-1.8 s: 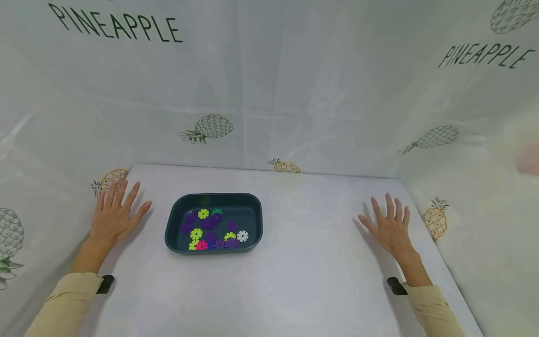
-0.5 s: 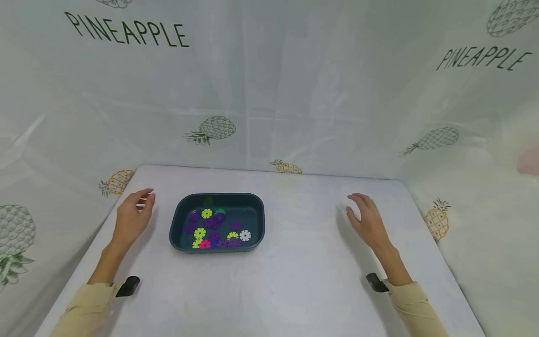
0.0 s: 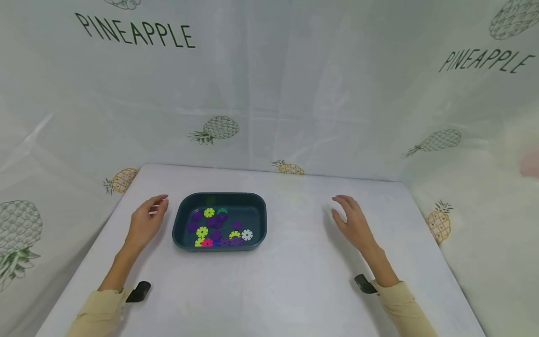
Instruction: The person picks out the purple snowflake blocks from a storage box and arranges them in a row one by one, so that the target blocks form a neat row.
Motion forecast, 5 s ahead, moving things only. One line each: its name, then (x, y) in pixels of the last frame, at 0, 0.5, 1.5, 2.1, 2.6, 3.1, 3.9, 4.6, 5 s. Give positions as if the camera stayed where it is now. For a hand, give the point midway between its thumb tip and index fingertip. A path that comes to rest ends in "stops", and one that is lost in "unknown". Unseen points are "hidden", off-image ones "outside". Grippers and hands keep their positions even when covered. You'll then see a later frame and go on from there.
purple snowflake block: (235, 242) (235, 242) (235, 242) (235, 242) (235, 242) (233, 241) (237, 226) (265, 198) (276, 196)
left hand: (162, 200) (173, 202) (179, 207) stops
right hand: (336, 207) (317, 206) (275, 206) (245, 217) (231, 231) (231, 242) (235, 229) (265, 198) (277, 195)

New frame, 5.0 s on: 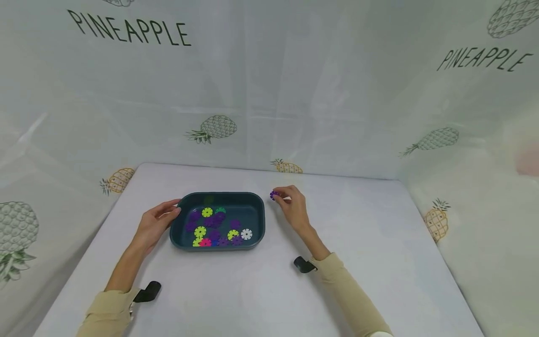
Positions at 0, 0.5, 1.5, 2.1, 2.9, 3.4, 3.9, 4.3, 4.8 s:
right hand: (274, 195) (279, 197) (277, 196) (256, 196) (236, 212) (232, 220) (232, 228) (231, 228) (235, 216)

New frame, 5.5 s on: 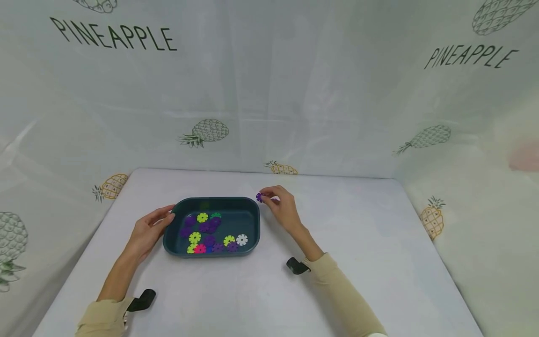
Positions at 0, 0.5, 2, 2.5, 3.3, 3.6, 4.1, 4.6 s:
purple snowflake block: (260, 198) (281, 196) (285, 204) stops
right hand: (262, 196) (283, 196) (288, 201) (281, 197) (242, 211) (233, 221) (222, 237) (224, 251)

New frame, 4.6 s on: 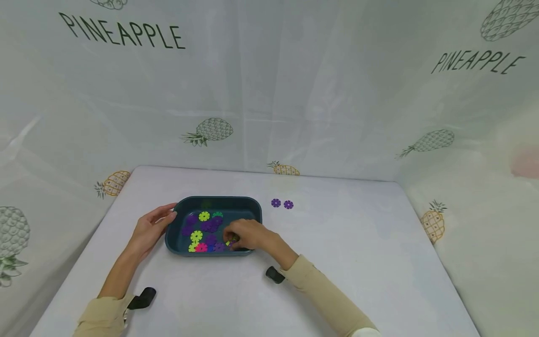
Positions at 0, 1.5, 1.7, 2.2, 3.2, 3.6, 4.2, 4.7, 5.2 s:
purple snowflake block: (232, 246) (263, 201) (270, 200) (288, 200) (300, 203) (300, 205) hidden hidden (301, 205)
right hand: (226, 250) (264, 201) (271, 200) (291, 199) (303, 203) (304, 203) (292, 198) (274, 198) (247, 205)

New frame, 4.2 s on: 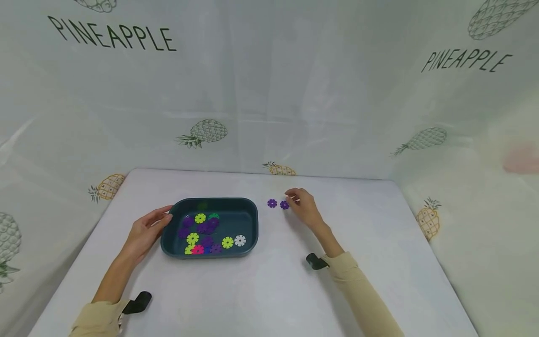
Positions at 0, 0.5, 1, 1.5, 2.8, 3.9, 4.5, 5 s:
purple snowflake block: (216, 248) (216, 248) (216, 248) (216, 248) (219, 240) (254, 203) (279, 199) (299, 200)
right hand: (288, 198) (270, 198) (243, 206) (222, 221) (216, 247) (253, 205) (281, 199) (301, 201)

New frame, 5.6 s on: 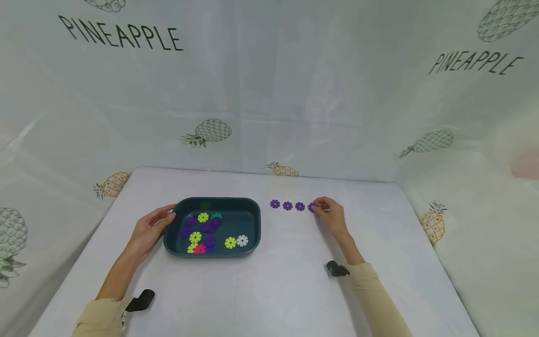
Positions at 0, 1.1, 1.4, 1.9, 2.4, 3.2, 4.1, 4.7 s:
purple snowflake block: (210, 242) (210, 242) (210, 242) (210, 242) (210, 242) (210, 242) (213, 236) (229, 224)
right hand: (316, 207) (307, 199) (296, 197) (273, 196) (247, 203) (213, 227) (209, 242) (225, 226)

